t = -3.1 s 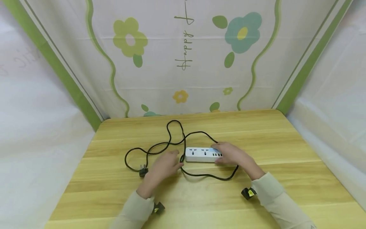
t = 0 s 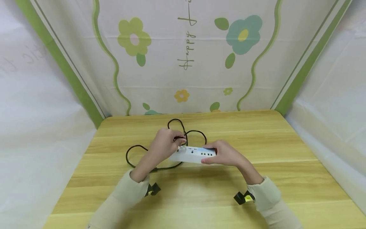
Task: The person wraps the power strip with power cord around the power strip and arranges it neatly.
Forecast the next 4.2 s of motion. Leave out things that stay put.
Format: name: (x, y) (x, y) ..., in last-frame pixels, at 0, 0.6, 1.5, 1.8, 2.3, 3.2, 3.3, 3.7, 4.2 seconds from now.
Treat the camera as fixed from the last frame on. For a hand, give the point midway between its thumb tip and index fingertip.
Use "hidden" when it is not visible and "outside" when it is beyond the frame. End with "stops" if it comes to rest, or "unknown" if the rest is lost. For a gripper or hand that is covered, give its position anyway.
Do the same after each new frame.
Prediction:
white power strip with black cord: (193, 155) (199, 138) (199, 130) (197, 135) (193, 155) (192, 155) (192, 152) (197, 140) hidden
left hand: (186, 141) (181, 140) (177, 146) (176, 145) (179, 147) (169, 144) (170, 144) (176, 142) unknown
right hand: (201, 158) (208, 143) (209, 135) (207, 139) (204, 154) (204, 157) (204, 155) (206, 146) unknown

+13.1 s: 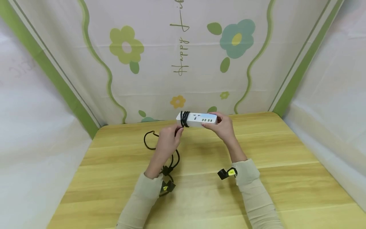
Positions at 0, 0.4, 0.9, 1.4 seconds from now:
left hand: (183, 130) (187, 135) (190, 139) unknown
right hand: (205, 120) (209, 117) (209, 113) unknown

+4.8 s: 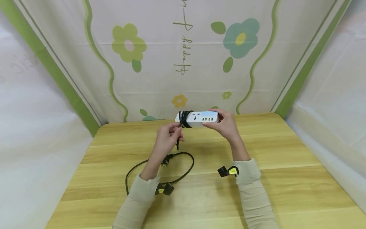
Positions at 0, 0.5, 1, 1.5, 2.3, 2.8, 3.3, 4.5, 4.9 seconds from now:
white power strip with black cord: (197, 118) (198, 115) (198, 113) (194, 114) (190, 117) (188, 119) (182, 133) (188, 126) (192, 120)
left hand: (182, 127) (192, 132) (197, 141) (196, 141) (183, 137) (178, 136) unknown
right hand: (206, 118) (207, 115) (208, 113) (205, 113) (203, 115) (200, 117) (194, 127) (197, 126) (201, 119)

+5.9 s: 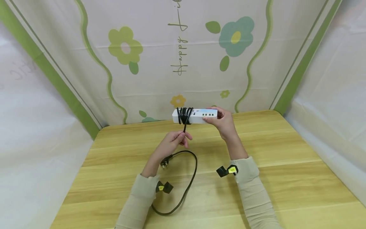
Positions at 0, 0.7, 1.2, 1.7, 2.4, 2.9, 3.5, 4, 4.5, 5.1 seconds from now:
white power strip with black cord: (194, 116) (195, 115) (189, 116) (187, 116) (186, 121) (180, 139) (181, 137) (184, 124) (193, 116) (194, 115)
left hand: (189, 138) (191, 138) (190, 139) (187, 139) (178, 136) (170, 129) (167, 129) (177, 130) (190, 134) (193, 143)
right hand: (205, 115) (205, 113) (199, 115) (199, 114) (198, 117) (190, 132) (189, 133) (194, 122) (202, 115) (204, 114)

